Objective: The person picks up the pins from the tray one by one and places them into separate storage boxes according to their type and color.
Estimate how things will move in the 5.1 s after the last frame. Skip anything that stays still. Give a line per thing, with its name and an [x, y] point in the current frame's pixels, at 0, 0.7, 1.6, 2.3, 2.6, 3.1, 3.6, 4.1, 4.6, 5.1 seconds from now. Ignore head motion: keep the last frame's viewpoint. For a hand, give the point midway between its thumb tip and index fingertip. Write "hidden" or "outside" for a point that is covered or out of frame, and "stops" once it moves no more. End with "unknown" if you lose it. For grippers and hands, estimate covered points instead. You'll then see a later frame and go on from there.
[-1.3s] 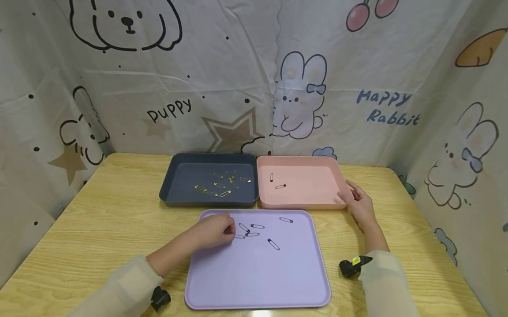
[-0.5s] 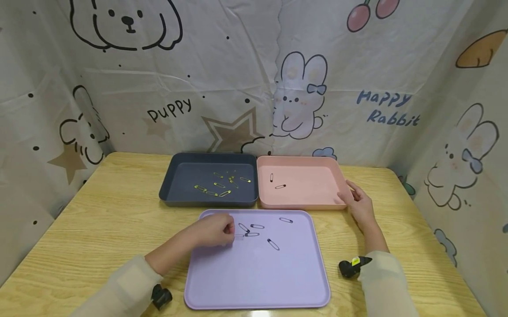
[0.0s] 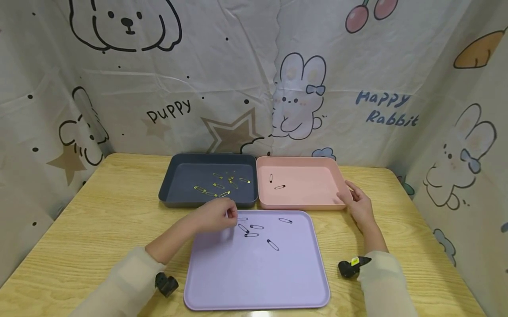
black safety pin: [242, 219] hidden [274, 182] [285, 173] [285, 173] [283, 171] [284, 169] [277, 183] stops
left hand: [234, 219] [243, 200] [265, 184] [277, 177] [277, 177] [275, 177] [277, 175] [277, 171] [274, 171] [265, 178]

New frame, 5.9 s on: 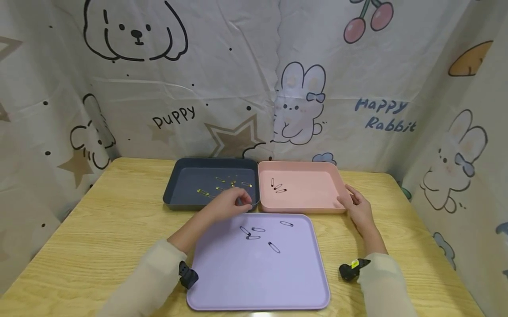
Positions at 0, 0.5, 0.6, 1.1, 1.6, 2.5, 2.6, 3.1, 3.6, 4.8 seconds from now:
black safety pin: [245, 231] [245, 231] [245, 231] [245, 231] [245, 231] [246, 227] [247, 224] [255, 213] [268, 199] [289, 187]
left hand: [251, 205] [241, 221] [240, 222] [241, 227] [242, 227] [239, 226] [239, 224] [246, 212] [259, 199] [280, 189]

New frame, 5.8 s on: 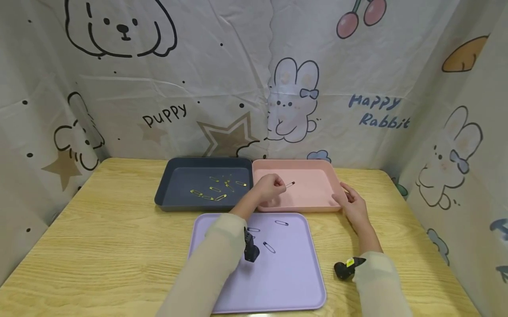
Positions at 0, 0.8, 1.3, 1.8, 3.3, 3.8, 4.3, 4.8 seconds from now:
black safety pin: [290, 184] [291, 188] [293, 189] [289, 197] stops
left hand: [281, 188] [283, 191] [285, 191] [286, 185] [265, 203] [248, 219] [238, 230] [241, 235]

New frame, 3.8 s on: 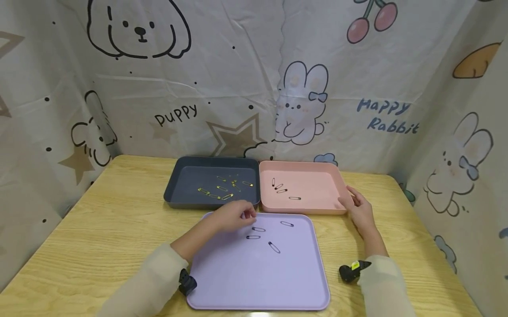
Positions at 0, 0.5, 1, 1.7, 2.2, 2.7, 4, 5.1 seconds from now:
black safety pin: [253, 237] [253, 237] [254, 237] [256, 233] [274, 206] [291, 186] [303, 180] [299, 192]
left hand: [254, 218] [244, 229] [247, 234] [248, 231] [264, 206] [280, 190] [293, 182] [291, 182]

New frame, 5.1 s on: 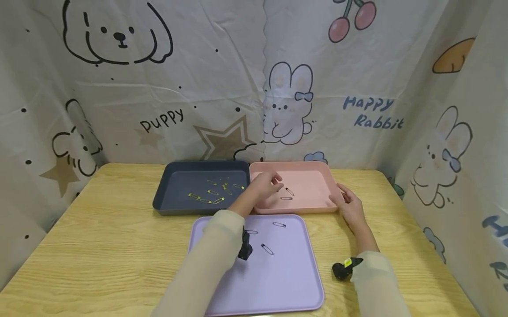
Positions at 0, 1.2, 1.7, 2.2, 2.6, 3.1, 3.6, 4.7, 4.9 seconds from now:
black safety pin: [252, 232] [252, 232] [252, 232] [252, 232] [252, 232] [252, 234] [258, 212] [283, 173] [286, 170]
left hand: [281, 182] [262, 196] [253, 208] [247, 224] [245, 230] [243, 231] [249, 212] [271, 177] [276, 176]

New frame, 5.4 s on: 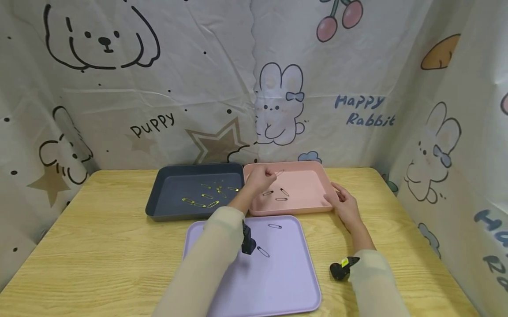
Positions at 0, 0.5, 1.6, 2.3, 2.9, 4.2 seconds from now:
black safety pin: [280, 172] [277, 187] stops
left hand: [269, 178] [271, 175] [262, 183] [256, 205] [256, 229] [256, 248]

